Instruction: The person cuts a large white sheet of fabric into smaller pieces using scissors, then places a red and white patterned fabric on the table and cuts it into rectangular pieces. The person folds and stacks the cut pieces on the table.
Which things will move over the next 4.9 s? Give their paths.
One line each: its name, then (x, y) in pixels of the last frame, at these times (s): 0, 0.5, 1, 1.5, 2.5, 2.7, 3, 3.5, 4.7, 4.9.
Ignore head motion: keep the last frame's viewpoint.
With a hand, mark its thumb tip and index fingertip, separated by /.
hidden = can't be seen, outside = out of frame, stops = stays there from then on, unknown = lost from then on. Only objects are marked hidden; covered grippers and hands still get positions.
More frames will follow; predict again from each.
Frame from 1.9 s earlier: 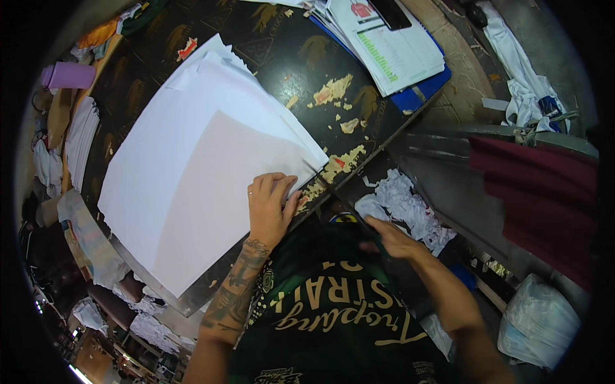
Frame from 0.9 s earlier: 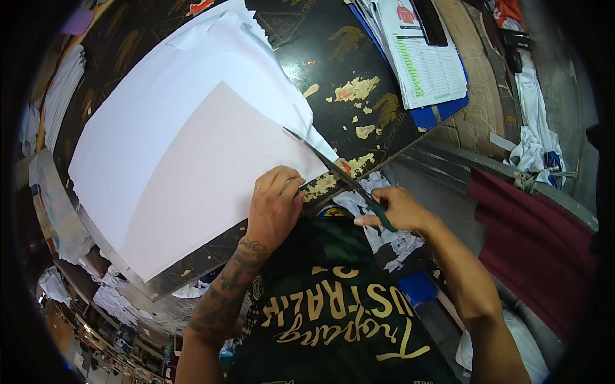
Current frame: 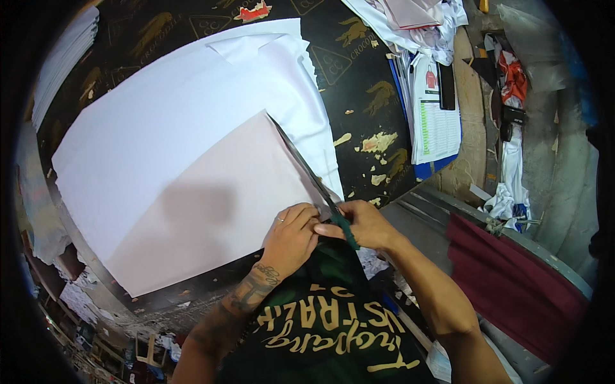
large green-handled scissors: (319, 187) (323, 158) (294, 89) (267, 108) (162, 193) (146, 210) (131, 232) (99, 266) (286, 295) (208, 322)
folded white fabric with pale pink panel: (207, 173) (199, 179) (198, 183) (198, 190) (189, 190) (189, 188) (193, 176) (172, 193) (202, 185) (197, 194)
left hand: (315, 233)/(317, 219) (299, 187)/(293, 168) (292, 166)/(277, 147) (294, 165)/(280, 144) (311, 159)/(295, 135) (315, 160)/(296, 135) (314, 159)/(300, 132) (234, 173)/(219, 158) (231, 192)/(224, 177) (162, 271)/(170, 270)
right hand: (314, 228)/(341, 229) (350, 193)/(367, 197) (351, 96)/(345, 70) (330, 112)/(334, 77) (216, 184)/(222, 137) (196, 202)/(201, 154) (175, 224)/(174, 186) (134, 250)/(135, 213) (310, 292)/(320, 282) (236, 316)/(245, 297)

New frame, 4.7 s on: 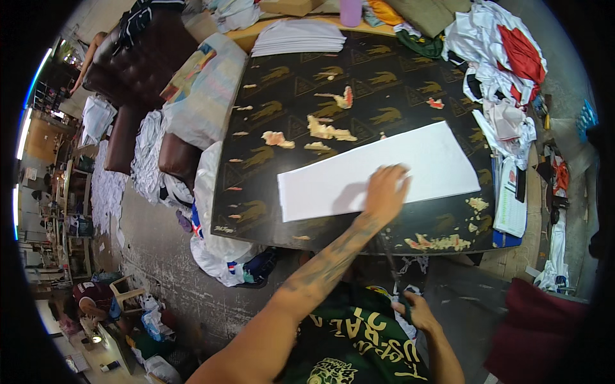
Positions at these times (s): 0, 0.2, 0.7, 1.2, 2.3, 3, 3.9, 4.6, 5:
large green-handled scissors: (394, 274) (314, 264) (293, 252) (285, 230) (476, 215) (485, 189) stops
folded white fabric with pale pink panel: (380, 173) (373, 176) (367, 180) (367, 180) (352, 155) (360, 179) (354, 142) (376, 40) (372, 47)
left hand: (404, 180)/(402, 171) (284, 216)/(288, 224) (290, 220)/(292, 224) (291, 223)/(292, 225) (381, 220)/(381, 203) (300, 150)/(296, 154) (336, 147)/(323, 138) (368, 45)/(359, 29) (380, 75)/(371, 60)
right hand: (392, 304)/(397, 305) (318, 292)/(327, 289) (292, 282)/(304, 290) (287, 261)/(298, 275) (467, 239)/(474, 237) (397, 151)/(396, 140) (410, 150)/(429, 135) (402, 157)/(422, 141) (400, 157)/(420, 141)

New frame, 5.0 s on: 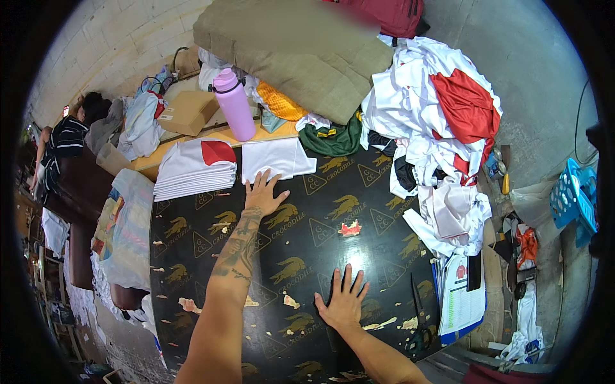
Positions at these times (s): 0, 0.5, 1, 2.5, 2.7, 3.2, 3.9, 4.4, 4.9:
large white fabric sheet with red print: (463, 106) (463, 106) (443, 182) outside outside outside (247, 328) (261, 311) (274, 298)
left hand: (287, 194)/(277, 175) (290, 261)/(270, 244) (311, 272)/(283, 250) (98, 354)/(100, 352) unknown
right hand: (318, 295)/(340, 270) (370, 236)/(378, 224) (386, 253)/(386, 251) outside (346, 362)/(335, 353) outside (423, 319)/(404, 304) (336, 379)/(351, 352) (376, 306)/(391, 278)

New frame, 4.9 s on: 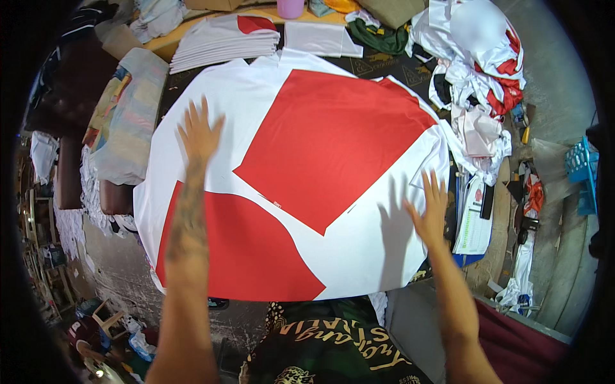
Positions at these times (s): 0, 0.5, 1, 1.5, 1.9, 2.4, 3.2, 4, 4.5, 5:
large green-handled scissors: (439, 242) (441, 245) (400, 299) (393, 284) (372, 269) (338, 251) (251, 195) (431, 219) (469, 230) (469, 230)
large white fabric sheet with red print: (298, 182) (306, 192) (314, 204) (316, 207) (310, 201) (293, 195) (288, 187) (333, 150) (349, 227) (428, 68)
left hand: (226, 122)/(205, 99) (367, 290)/(371, 280) (369, 291)/(367, 287) (371, 294)/(371, 290) (370, 298)/(369, 292) (369, 297)/(368, 284) (362, 286)/(363, 287) (251, 175)/(232, 161) (345, 249)/(339, 241) (185, 314)/(183, 288)
right hand: (406, 204)/(426, 176) (433, 262)/(437, 261) (407, 323)/(408, 302) (400, 310)/(412, 300) (383, 301)/(399, 290) (349, 283)/(369, 273) (266, 233)/(302, 233) (415, 229)/(427, 231) (390, 266)/(401, 236) (319, 292)/(317, 249)

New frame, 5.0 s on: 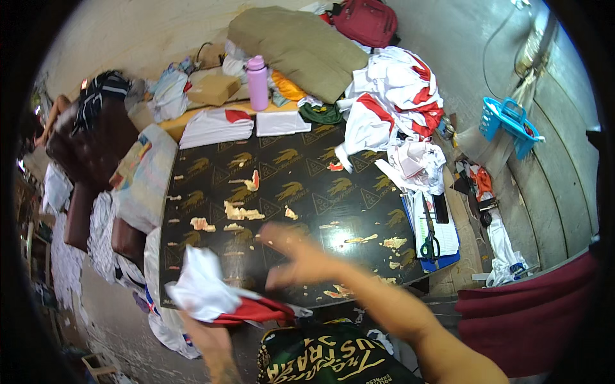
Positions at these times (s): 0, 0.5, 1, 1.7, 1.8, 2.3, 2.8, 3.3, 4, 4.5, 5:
white fabric piece with red sleeve panel: (221, 293) (275, 251) (278, 259) (273, 234) (273, 234) (281, 251) (285, 247) (283, 235) (278, 222) (276, 230) (283, 228)
left hand: (179, 301)/(181, 287) (234, 256)/(222, 240) (231, 223)/(220, 208) (239, 273)/(235, 263) (208, 309)/(199, 307) (221, 343)/(215, 336) (183, 220)/(184, 224) (208, 188)/(203, 190) (257, 239)/(258, 227) (222, 278)/(199, 266) (279, 206)/(276, 190)
right hand: (284, 274)/(279, 242) (364, 267)/(367, 268) (337, 226)/(339, 208) (349, 260)/(347, 255) (354, 316)/(355, 317) (378, 323)/(382, 318) (391, 215)/(395, 213) (362, 176)/(368, 184) (366, 222)/(372, 218) (374, 269)/(378, 273) (373, 272)/(381, 280)

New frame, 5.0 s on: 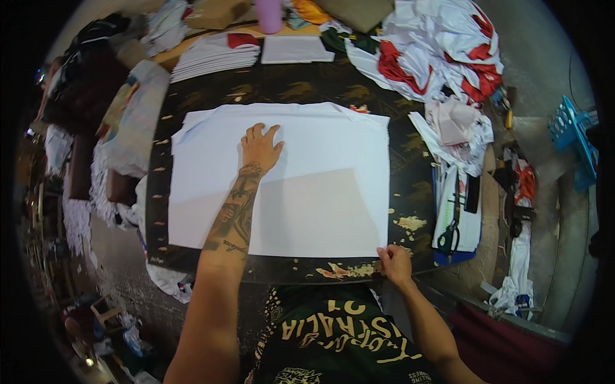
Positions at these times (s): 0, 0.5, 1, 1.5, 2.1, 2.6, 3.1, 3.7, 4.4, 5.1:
large white fabric sheet with red print: (396, 65) (396, 65) (396, 65) (404, 65) outside (294, 274) (283, 274) (277, 203) (268, 211) (275, 217)
white fabric piece with red sleeve panel: (281, 182) (272, 180) (281, 169) (281, 169) (281, 169) (281, 169) (281, 169) hidden hidden hidden
left hand: (281, 151)/(280, 132) (195, 179)/(193, 167) (229, 116)/(248, 121) (233, 111)/(301, 78) unknown
right hand: (379, 249)/(385, 259) (358, 165)/(353, 141) (392, 104)/(399, 104) (433, 38)/(437, 38) unknown

